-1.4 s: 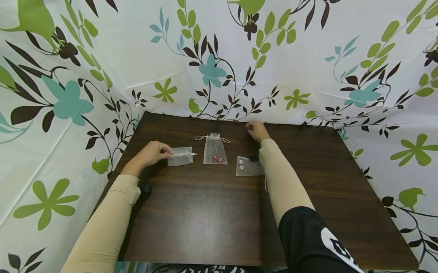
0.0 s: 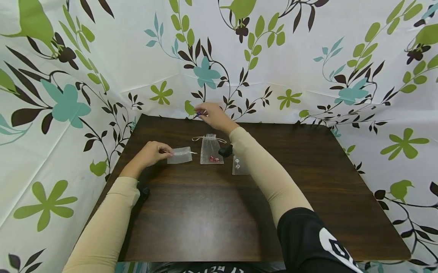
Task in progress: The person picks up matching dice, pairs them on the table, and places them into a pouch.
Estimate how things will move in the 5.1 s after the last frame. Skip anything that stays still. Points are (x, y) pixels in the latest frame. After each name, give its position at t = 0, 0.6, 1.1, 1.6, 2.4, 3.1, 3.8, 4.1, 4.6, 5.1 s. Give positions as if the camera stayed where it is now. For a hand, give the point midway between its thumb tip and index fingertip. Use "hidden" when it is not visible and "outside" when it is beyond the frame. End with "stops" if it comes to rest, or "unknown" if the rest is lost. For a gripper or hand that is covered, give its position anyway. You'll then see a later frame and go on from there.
small blue die: (198, 113) (180, 133) (180, 160) stops
small blue die: hidden (247, 133) (247, 133) (247, 133) (247, 133) (247, 133) (248, 133) (246, 130) (231, 122) (206, 120)
right hand: (193, 112) (172, 135) (173, 136) (196, 127) (244, 124) (246, 131) (246, 132) (244, 130) (228, 120) (202, 118)

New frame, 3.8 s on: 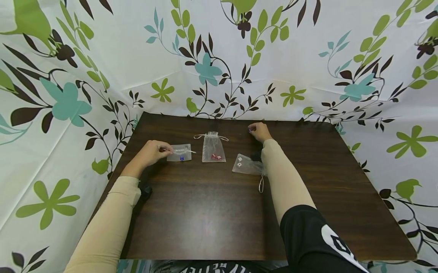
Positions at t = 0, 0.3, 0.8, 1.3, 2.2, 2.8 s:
small blue die: (250, 131) (248, 128) (233, 120) (207, 118) (190, 140) (178, 156)
right hand: (249, 129) (246, 128) (231, 118) (204, 116) (175, 141) (179, 146)

